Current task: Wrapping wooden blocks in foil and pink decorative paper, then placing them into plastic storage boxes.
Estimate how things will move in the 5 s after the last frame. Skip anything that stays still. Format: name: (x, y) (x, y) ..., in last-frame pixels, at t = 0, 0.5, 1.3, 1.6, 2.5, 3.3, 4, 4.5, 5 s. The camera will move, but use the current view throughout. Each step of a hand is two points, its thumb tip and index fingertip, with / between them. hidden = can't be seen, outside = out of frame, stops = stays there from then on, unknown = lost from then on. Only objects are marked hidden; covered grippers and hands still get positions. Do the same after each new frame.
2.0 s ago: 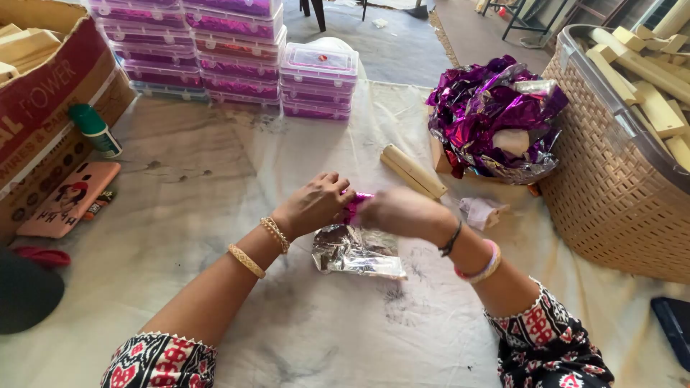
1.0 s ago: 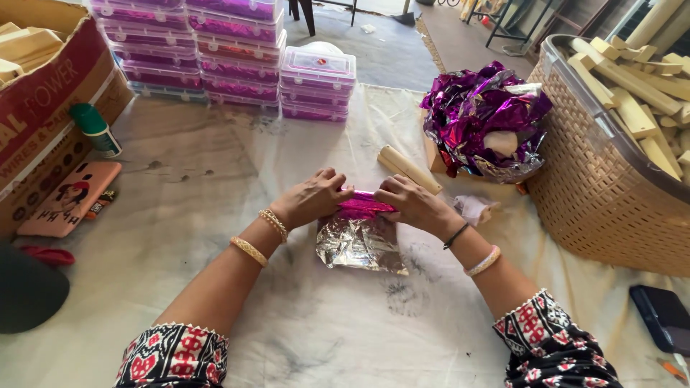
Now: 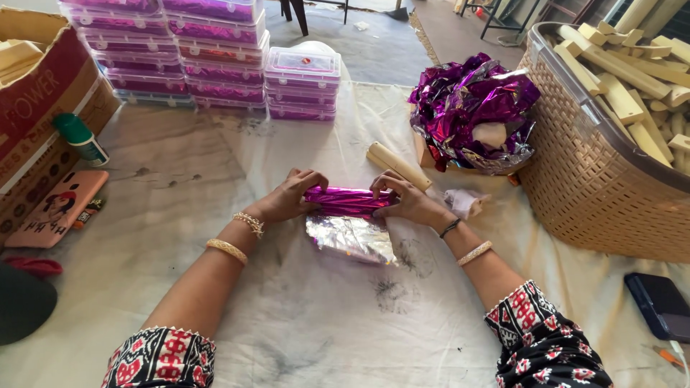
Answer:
left hand: (319, 208)/(325, 187) (317, 211)/(326, 193) (317, 208)/(322, 200) (316, 207)/(328, 189) (308, 226)/(323, 213) (322, 218)/(329, 200) (322, 215)/(331, 194) (317, 214)/(329, 194) (316, 215)/(325, 191)

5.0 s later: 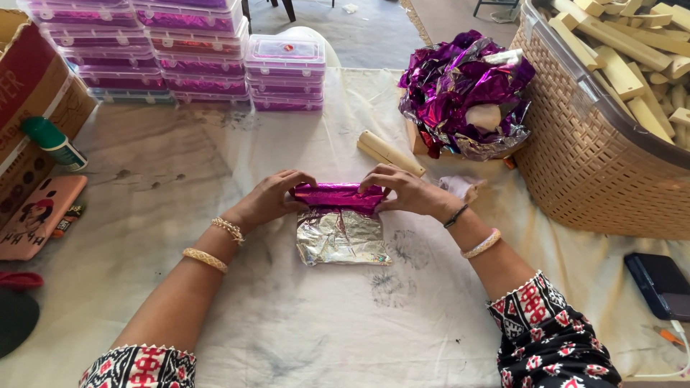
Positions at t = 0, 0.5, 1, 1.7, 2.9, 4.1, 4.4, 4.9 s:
wooden block wrapped in magenta foil: (339, 205) (341, 204) (337, 205) (337, 193) (340, 193) (344, 191) stops
left hand: (308, 209)/(315, 184) (303, 208)/(312, 186) (299, 206)/(312, 187) (305, 191)/(312, 183) (305, 180)/(308, 178) (331, 200)/(347, 183) stops
right hand: (374, 212)/(358, 193) (376, 210)/(362, 196) (363, 235)/(361, 214) (351, 168)/(353, 165) (363, 179)/(365, 169) (364, 183)/(364, 163) (362, 182)/(367, 161) (357, 173)/(357, 166)

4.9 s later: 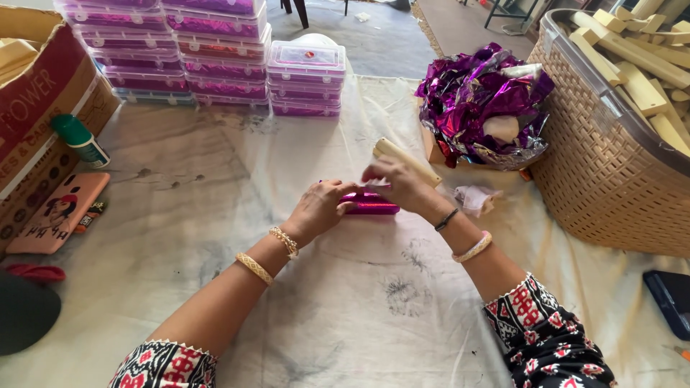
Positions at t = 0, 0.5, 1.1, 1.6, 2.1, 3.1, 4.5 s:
wooden block wrapped in magenta foil: (361, 202) (360, 201) (354, 200) (347, 194) (344, 190) (350, 192) (294, 170)
left hand: (349, 204)/(358, 189) (347, 209)/(355, 194) (347, 211)/(344, 188) (339, 202)/(325, 174) (336, 195)/(316, 176) (336, 195)/(342, 175) (338, 147)/(332, 138)
right hand: (371, 180)/(372, 173) (370, 210)/(361, 194) (370, 216)/(362, 199) (360, 207)/(361, 186) (359, 200)/(363, 187) (356, 202)/(361, 189) (431, 123)/(434, 129)

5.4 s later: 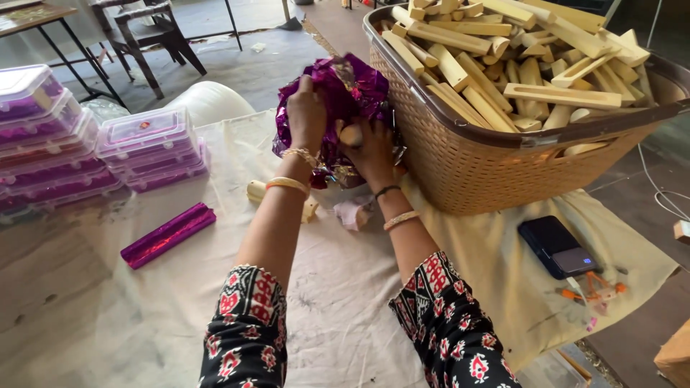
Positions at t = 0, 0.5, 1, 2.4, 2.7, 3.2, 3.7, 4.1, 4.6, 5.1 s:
magenta and silver foil sheet: (336, 97) (324, 125) (249, 203) (242, 260) (231, 253) (252, 261) (247, 261) (241, 260) (240, 272) (239, 275)
pale wooden block: (282, 200) (282, 200) (282, 200) (282, 200) (282, 200) (282, 200) (276, 197) (274, 185) (224, 241) (231, 253)
small pale pink cloth: (354, 212) (354, 212) (354, 212) (354, 212) (354, 212) (354, 212) (354, 212) (354, 212) (354, 212) (340, 217)
left hand: (318, 90)/(317, 79) (292, 110)/(300, 101) (205, 203)/(192, 186) (209, 249)/(208, 236) (274, 304)/(269, 291) (259, 282)/(249, 251) (246, 290)/(247, 257) (242, 293)/(243, 260) (216, 299)/(240, 262) (214, 275)/(215, 237)
right hand: (343, 145)/(354, 118) (359, 105)/(362, 106) (239, 168)/(244, 153) (257, 265)/(239, 241) (261, 270)/(236, 236) (262, 226)/(254, 215) (289, 209)/(284, 188) (285, 200)/(277, 170) (251, 249)/(233, 225) (276, 259)/(261, 227)

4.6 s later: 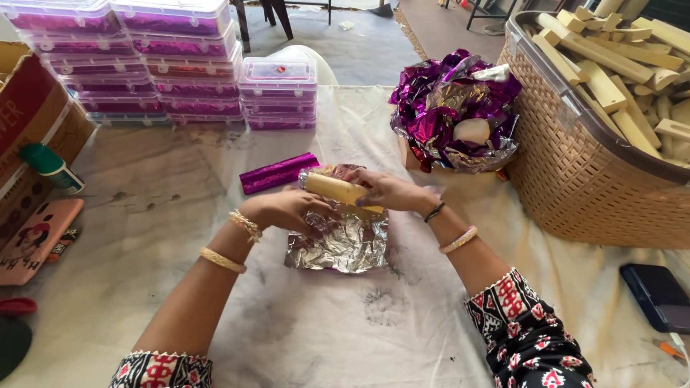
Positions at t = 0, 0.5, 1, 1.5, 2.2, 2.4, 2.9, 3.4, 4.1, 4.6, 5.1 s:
pale wooden block: (343, 192) (346, 204) (347, 215) (350, 216) (344, 221) (344, 221) (344, 221) (346, 219) (347, 217) stops
small pale pink cloth: (436, 193) (435, 194) (435, 195) (435, 196) (443, 218) stops
left hand: (315, 242)/(340, 216) (318, 220)/(327, 188) (318, 225)/(313, 204) (317, 225)/(314, 206) (321, 193)/(316, 167) (315, 185)/(324, 148) (323, 228)/(328, 216) (338, 231)/(316, 228) (334, 222)/(334, 205) (331, 221)/(337, 205) (328, 218)/(337, 203)
right hand: (356, 206)/(345, 181) (373, 223)/(364, 191) (379, 224)/(371, 202) (433, 207)/(423, 190) (384, 198)/(381, 160) (376, 223)/(355, 174) (385, 222)/(377, 209) (379, 234)/(378, 222) (366, 227)/(374, 213) (369, 224)/(370, 206) (365, 223)/(361, 199)

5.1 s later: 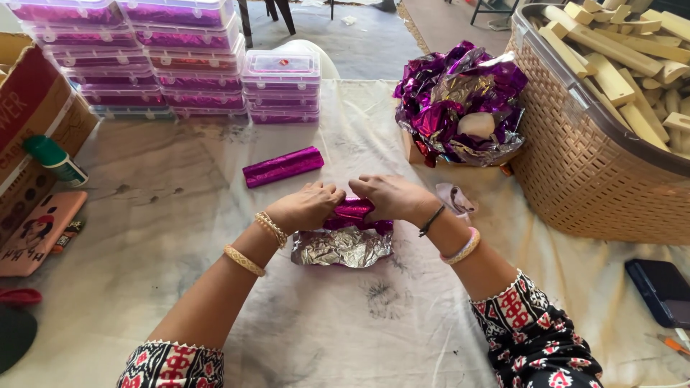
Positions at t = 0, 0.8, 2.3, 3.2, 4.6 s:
magenta and silver foil sheet: (344, 231) (344, 225) (342, 227) (339, 231) (345, 202)
pale wooden block: (350, 211) (345, 203) (338, 206) (331, 213) (344, 210)
left hand: (328, 214)/(337, 199) (327, 214)/(339, 191) (308, 219)/(314, 191) (313, 219)/(313, 202) (321, 185)/(321, 169)
right hand: (365, 219)/(362, 195) (367, 213)/(360, 189) (378, 213)/(364, 191) (368, 255)/(367, 226) (370, 188)/(380, 174)

